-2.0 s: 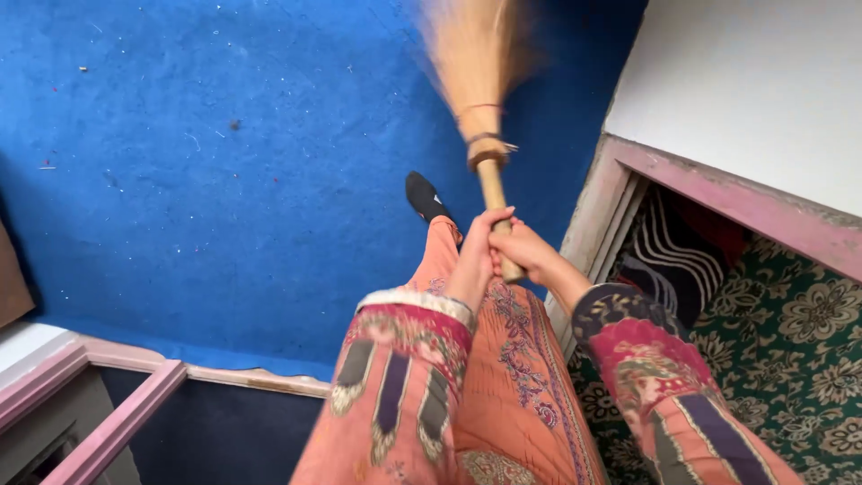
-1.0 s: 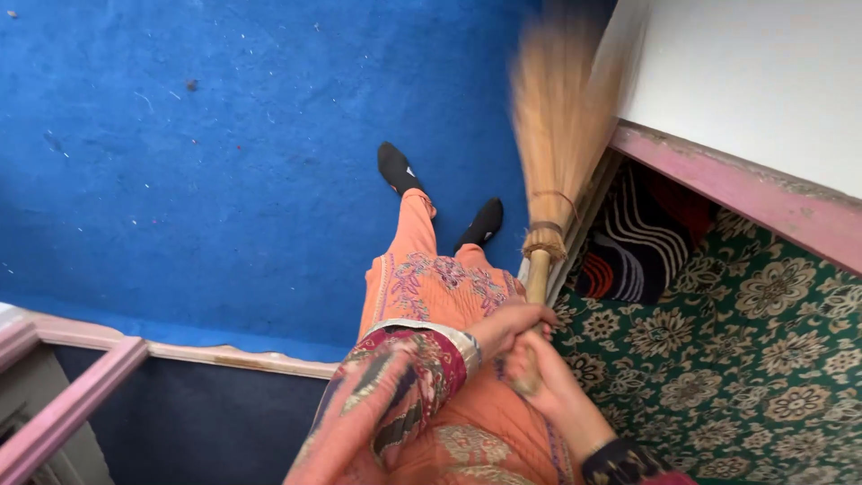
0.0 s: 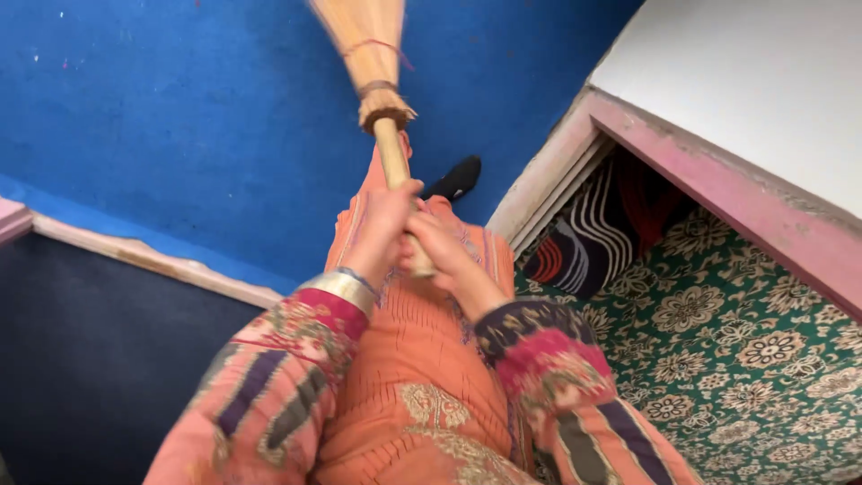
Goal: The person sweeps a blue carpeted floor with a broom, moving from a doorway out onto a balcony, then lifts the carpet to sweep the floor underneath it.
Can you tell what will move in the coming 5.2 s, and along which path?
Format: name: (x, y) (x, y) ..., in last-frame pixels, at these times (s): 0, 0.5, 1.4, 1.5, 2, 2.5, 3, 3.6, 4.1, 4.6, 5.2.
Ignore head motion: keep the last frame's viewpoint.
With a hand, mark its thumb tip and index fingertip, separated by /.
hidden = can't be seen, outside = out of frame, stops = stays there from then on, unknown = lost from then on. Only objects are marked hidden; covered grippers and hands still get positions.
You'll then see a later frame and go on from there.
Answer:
straw broom with wooden handle: (373, 63) (502, 201) (436, 137) (416, 140) (413, 200) (389, 363) (403, 295) (414, 292) (371, 384) (392, 298) (386, 187)
left hand: (418, 181)/(419, 200) (482, 240)/(484, 252) (455, 237)/(451, 231) (465, 263)/(450, 240) (403, 300)/(397, 292) (377, 385)/(372, 388) (366, 360)/(361, 348) (369, 365)/(364, 348) (372, 406)/(368, 415) (359, 409)/(357, 396) (372, 263)/(361, 265)
right hand: (398, 217)/(399, 227) (460, 243)/(462, 254) (437, 252)/(447, 269) (456, 291)/(457, 302) (374, 328)/(379, 319) (375, 388)/(372, 390) (352, 374)/(345, 390) (359, 371)/(350, 378) (362, 423)/(355, 425) (341, 425)/(337, 418) (347, 268)/(347, 282)

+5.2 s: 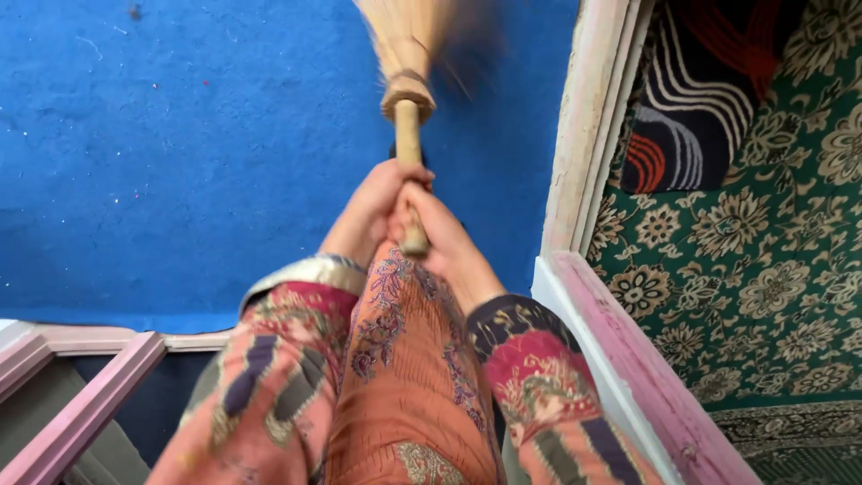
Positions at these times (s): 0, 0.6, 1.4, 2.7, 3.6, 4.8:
straw broom with wooden handle: (405, 65) (487, 257) (499, 207) outside outside outside
left hand: (434, 172)/(423, 181) (473, 281)/(473, 279) (517, 275)/(513, 287) outside outside (517, 31)/(510, 51)
right hand: (408, 189)/(415, 205) (473, 278)/(474, 273) (493, 259)/(497, 272) outside outside (479, 66)/(477, 69)

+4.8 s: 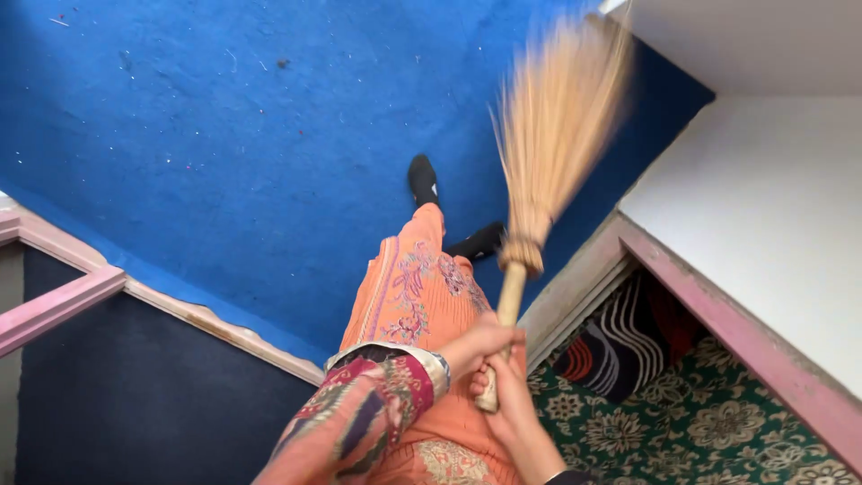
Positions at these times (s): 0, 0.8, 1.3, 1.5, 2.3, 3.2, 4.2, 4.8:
straw broom with wooden handle: (531, 216) (504, 83) (530, 4) outside outside outside outside outside
left hand: (521, 332)/(512, 337) (474, 199)/(466, 201) (532, 139)/(526, 145) (539, 103)/(532, 108) (608, 72)/(600, 83) outside outside (541, 89)/(540, 102)
right hand: (489, 348)/(489, 338) (428, 191)/(425, 193) (495, 139)/(490, 145) (495, 49)/(489, 58) (582, 91)/(574, 90) (485, 1)/(486, 7) outside (464, 104)/(471, 110)

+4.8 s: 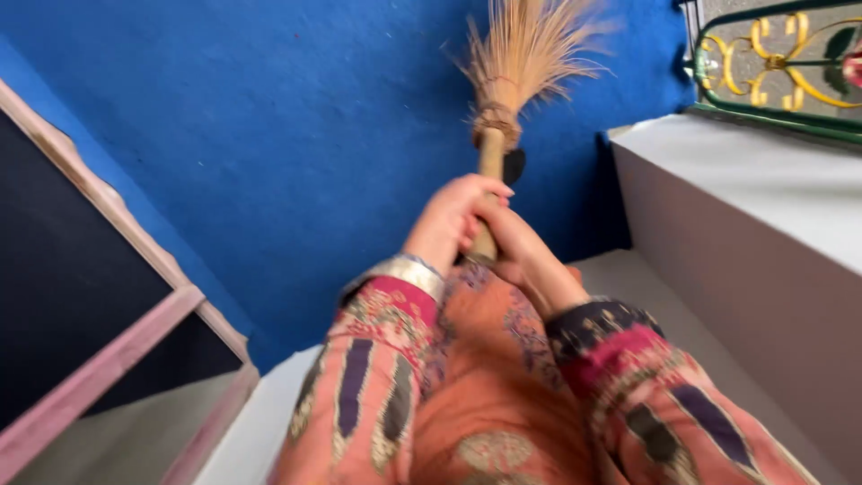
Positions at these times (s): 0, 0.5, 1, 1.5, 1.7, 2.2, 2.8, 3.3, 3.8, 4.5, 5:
straw broom with wooden handle: (501, 97) (325, 285) (429, 243) (457, 170) (342, 283) (526, 141) (377, 288) (417, 228) (448, 178) (302, 300) (259, 175)
left hand: (528, 232)/(522, 237) (396, 368)/(390, 369) (538, 249)/(539, 259) (517, 292)/(523, 284) (435, 325)/(443, 333) (541, 235)/(560, 235) (463, 270)/(474, 275) (480, 332)/(484, 322) (540, 174)/(543, 179) (350, 282)/(373, 277) (315, 285)/(318, 277)
right hand: (469, 211)/(471, 221) (388, 401)/(393, 398) (525, 279)/(527, 284) (503, 313)/(505, 327) (447, 360)/(450, 356) (531, 237)/(535, 246) (462, 305)/(467, 301) (467, 351)/(475, 367) (539, 220)/(545, 223) (378, 279)/(382, 279) (322, 298)/(330, 306)

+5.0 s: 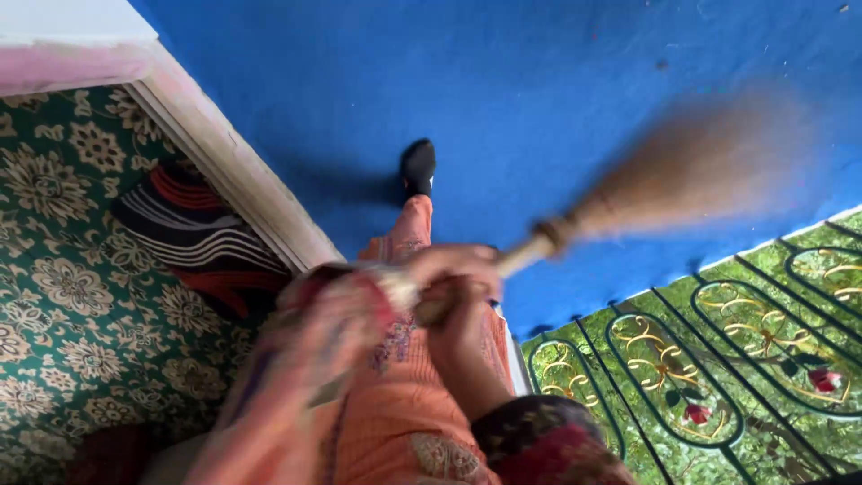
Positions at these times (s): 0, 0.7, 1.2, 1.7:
straw broom with wooden handle: (594, 214) (599, 276) (356, 39) (580, 160)
left hand: (440, 234)/(432, 216) (464, 205)/(450, 201) (420, 141)/(415, 156) (457, 176)/(454, 168)
right hand: (449, 267)/(446, 283) (517, 252)/(504, 255) (419, 156)/(415, 169) (442, 202)/(430, 199)

